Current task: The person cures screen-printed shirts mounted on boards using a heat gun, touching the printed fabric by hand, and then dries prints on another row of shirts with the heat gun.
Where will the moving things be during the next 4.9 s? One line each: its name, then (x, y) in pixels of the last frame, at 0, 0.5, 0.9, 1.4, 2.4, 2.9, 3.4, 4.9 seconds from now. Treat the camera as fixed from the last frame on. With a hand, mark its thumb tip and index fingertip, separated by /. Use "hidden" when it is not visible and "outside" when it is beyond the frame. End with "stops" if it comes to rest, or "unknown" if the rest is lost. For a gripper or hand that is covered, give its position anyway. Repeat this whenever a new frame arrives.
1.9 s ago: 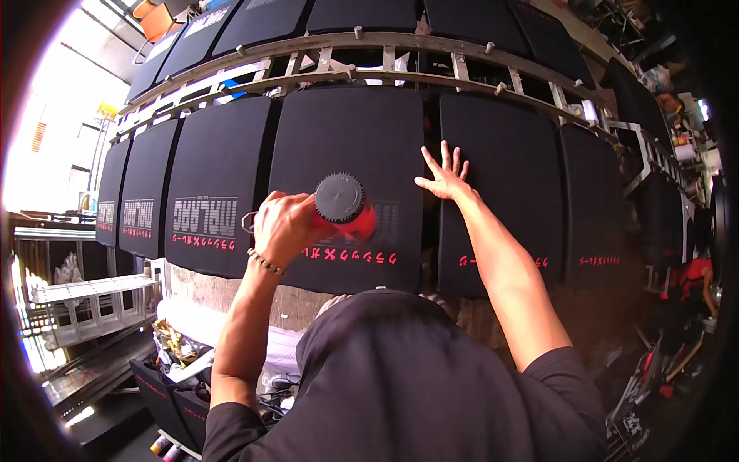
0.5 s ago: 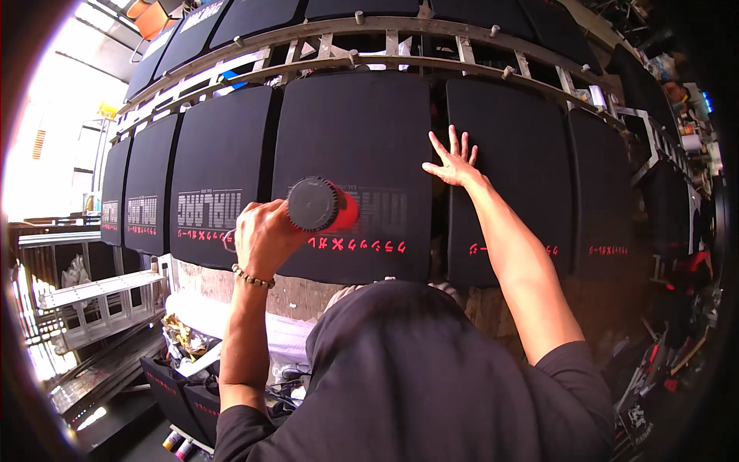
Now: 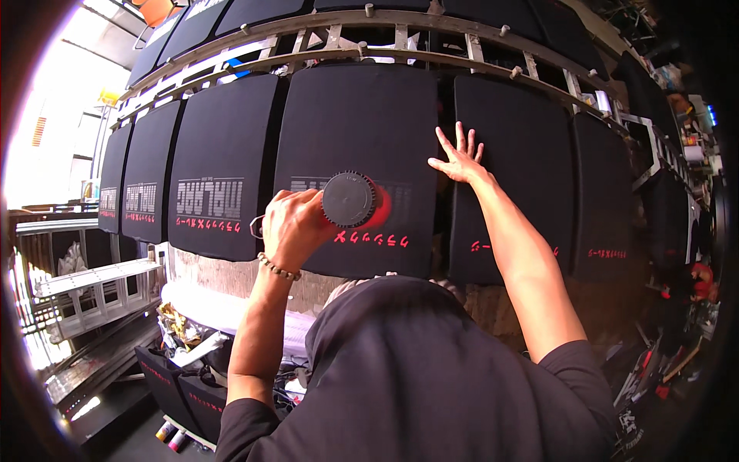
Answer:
red and black heat gun: (352, 202) (318, 213) (327, 196) (317, 168) (315, 228) (403, 266) (488, 305) (531, 175)
left hand: (342, 223)/(325, 210) (310, 231)/(293, 218) (317, 217)/(300, 201) (312, 189)/(293, 177) (322, 251)/(299, 238) (413, 294)/(391, 282) (500, 327)/(475, 320) (527, 195)/(517, 177)

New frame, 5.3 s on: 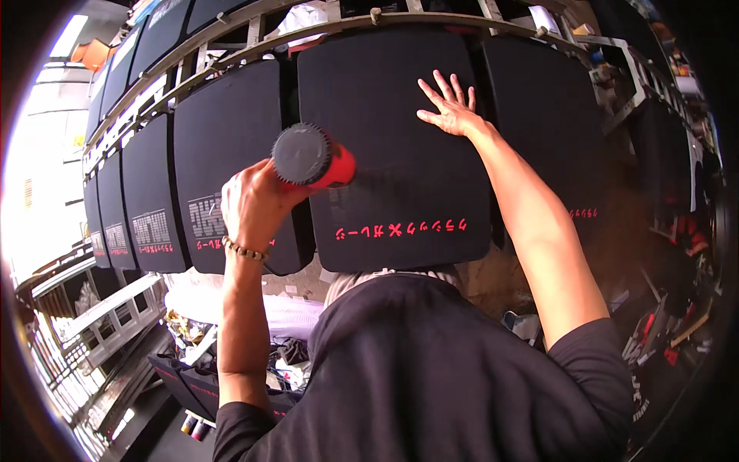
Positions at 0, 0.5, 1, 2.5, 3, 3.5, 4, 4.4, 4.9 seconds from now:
red and black heat gun: (313, 159) (310, 194) (372, 162) (362, 195) (312, 228) (339, 186) (299, 178) (325, 218) (292, 242)
left hand: (310, 188)/(290, 175) (312, 218)/(284, 209) (375, 192)/(348, 183) (347, 220)/(333, 205) (304, 251)/(290, 238) (329, 214)/(313, 195) (301, 204)/(280, 189) (316, 239)/(299, 224) (292, 264)/(274, 255)

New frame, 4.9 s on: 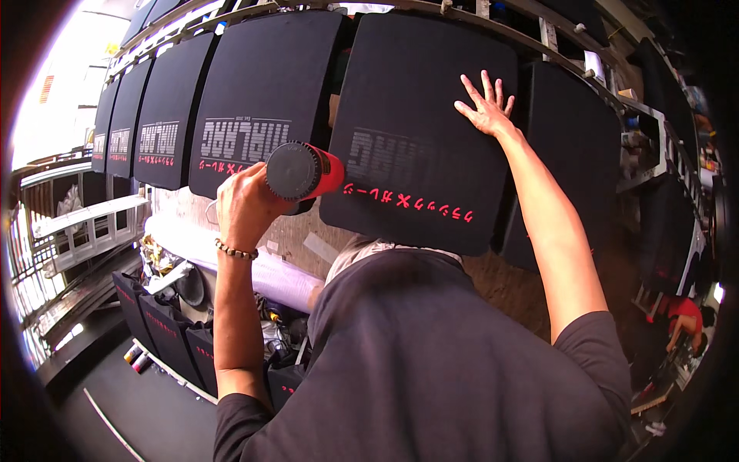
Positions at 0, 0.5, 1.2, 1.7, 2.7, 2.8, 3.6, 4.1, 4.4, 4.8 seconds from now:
red and black heat gun: (305, 172) (339, 122) (301, 114) (301, 152) (368, 174) (382, 178) (390, 180) (425, 145) (421, 113) (384, 105)
left hand: (297, 194)/(282, 179) (335, 146)/(312, 131) (293, 139)/(279, 122) (288, 174)/(279, 154) (341, 189)/(340, 167) (354, 193)/(352, 171) (379, 202)/(367, 181) (415, 169)/(399, 148) (411, 138)/(396, 114) (371, 129)/(360, 106)
right hand: (455, 106)/(462, 78) (426, 106)/(436, 72) (428, 104)/(441, 73) unknown

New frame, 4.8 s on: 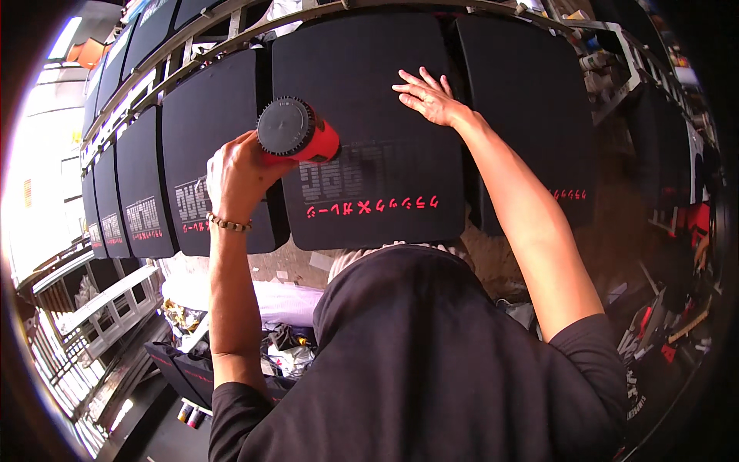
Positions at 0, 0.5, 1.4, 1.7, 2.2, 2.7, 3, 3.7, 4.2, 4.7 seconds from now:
red and black heat gun: (298, 133) (352, 126) (343, 196) (368, 169) (369, 125) (383, 154) (368, 192) (392, 201) (430, 187) (416, 121)
left hand: (294, 160)/(277, 143) (342, 156)/(325, 132) (331, 217)/(317, 206) (359, 190)/(343, 175) (367, 156)/(346, 133) (370, 179)/(355, 157) (355, 213)/(343, 193) (384, 225)/(366, 213) (417, 211)/(405, 193) (408, 149)/(392, 130)
right hand: (400, 100)/(395, 89) (408, 98)/(407, 84) (407, 103)/(403, 86) (405, 103)/(402, 88) (406, 99)/(403, 89) (406, 101)/(404, 87) (406, 102)/(403, 88) (420, 115)/(412, 98) (420, 113)/(416, 97) (419, 88)/(422, 91)

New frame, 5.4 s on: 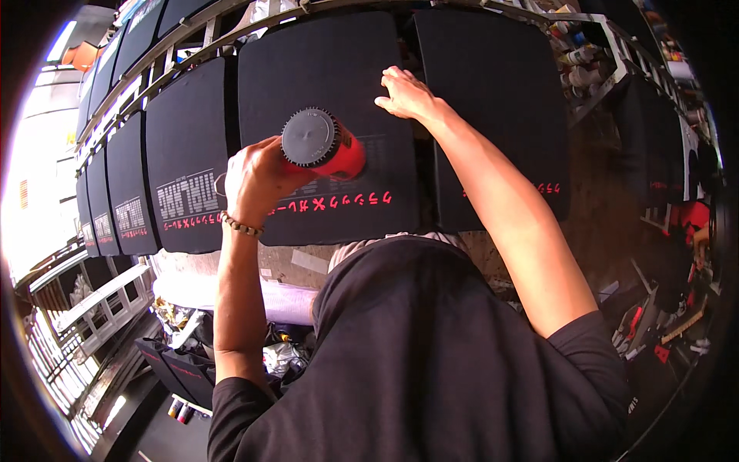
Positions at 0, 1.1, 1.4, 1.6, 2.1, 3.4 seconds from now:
red and black heat gun: (323, 146) (335, 138) (355, 113) (332, 115) (278, 131) (268, 209)
left hand: (311, 168)/(295, 150) (322, 167)/(309, 145) (347, 140)/(329, 124) (326, 143)/(310, 121) (274, 155)/(256, 138) (278, 228)/(253, 226)
right hand: (378, 100)/(384, 84) (385, 88)/(384, 85) (383, 86)/(382, 84) (384, 88)/(383, 87) (381, 92)/(382, 86) (337, 122)/(318, 95)

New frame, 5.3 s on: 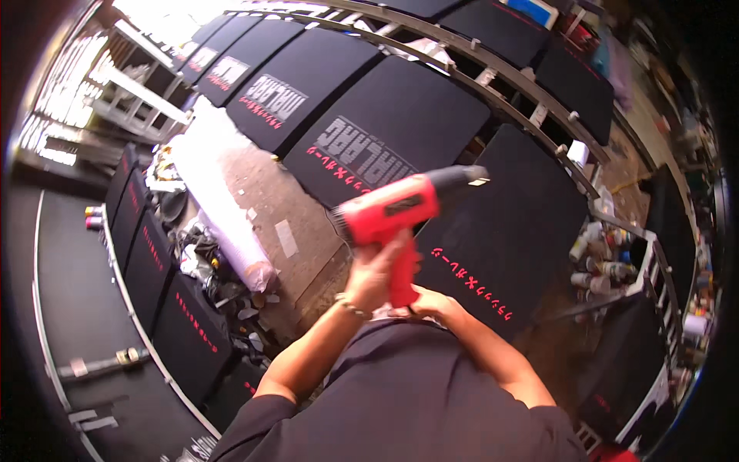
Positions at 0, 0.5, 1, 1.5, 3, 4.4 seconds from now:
red and black heat gun: (396, 213) (570, 316) (432, 253) (488, 200) (526, 215) (560, 253)
left hand: (402, 232)/(403, 232) (554, 356)/(557, 324) (426, 277)/(407, 255) (477, 222)/(465, 197) (509, 223)/(511, 203) (549, 263)/(549, 243)
right hand: (394, 313)/(382, 292) (483, 359)/(479, 345) (539, 283)/(543, 289) (527, 226)/(541, 206) unknown

